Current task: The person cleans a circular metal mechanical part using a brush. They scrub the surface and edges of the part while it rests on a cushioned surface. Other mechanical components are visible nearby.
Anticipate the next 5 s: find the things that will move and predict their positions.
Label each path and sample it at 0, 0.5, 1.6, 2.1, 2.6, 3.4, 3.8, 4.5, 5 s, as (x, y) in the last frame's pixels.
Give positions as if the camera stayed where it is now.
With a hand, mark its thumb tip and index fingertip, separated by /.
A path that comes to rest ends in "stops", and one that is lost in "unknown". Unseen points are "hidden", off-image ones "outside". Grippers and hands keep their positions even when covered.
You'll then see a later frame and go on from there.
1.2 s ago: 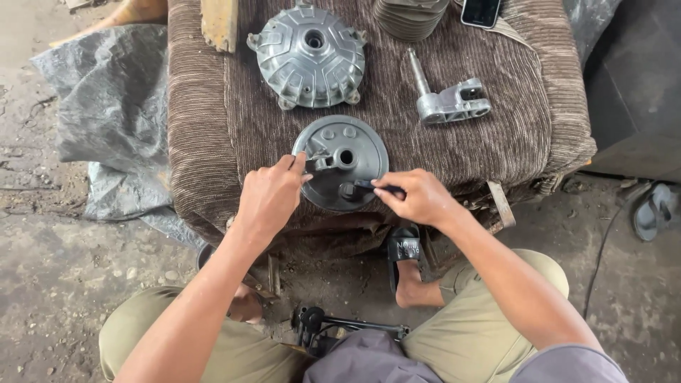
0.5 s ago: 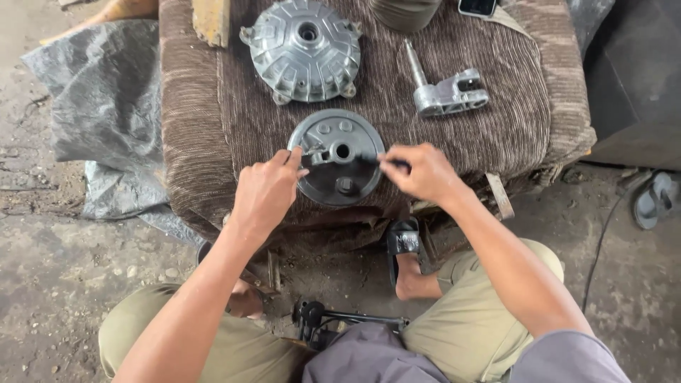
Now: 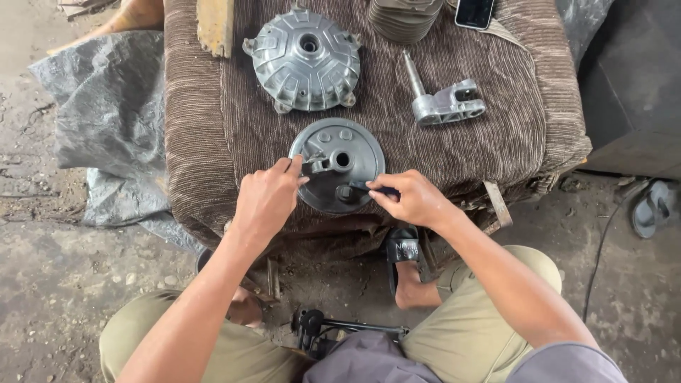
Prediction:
small dark-handled brush: (373, 188) (383, 168) (379, 181) (378, 190) (382, 170) (381, 176) (383, 169) (377, 189) (383, 167)
right hand: (376, 197)/(370, 194) (384, 174)/(381, 174) (381, 189)/(379, 191) (376, 195)/(373, 197) (384, 177)/(378, 178) (382, 187)/(381, 185) (387, 176)/(383, 175) (377, 198)/(373, 193) (387, 174)/(383, 177)

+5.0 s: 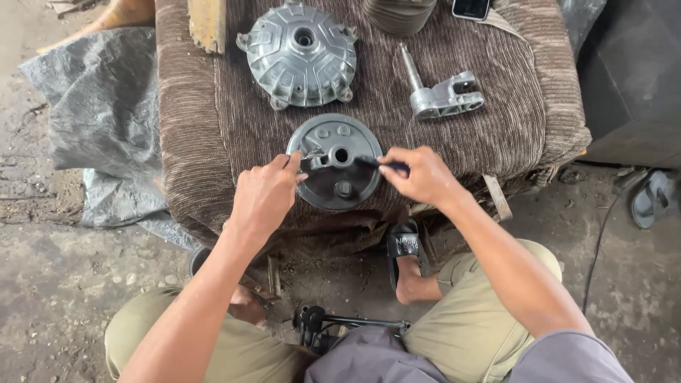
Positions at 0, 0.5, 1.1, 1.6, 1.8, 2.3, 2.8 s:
small dark-handled brush: (381, 163) (379, 174) (379, 173) (376, 185) (380, 171) (382, 165) (379, 181)
right hand: (385, 170)/(381, 173) (380, 186)/(377, 185) (380, 180)/(377, 181) (376, 192)/(371, 191) (380, 180)/(376, 176) (386, 174)/(383, 171) (378, 189)/(373, 186)

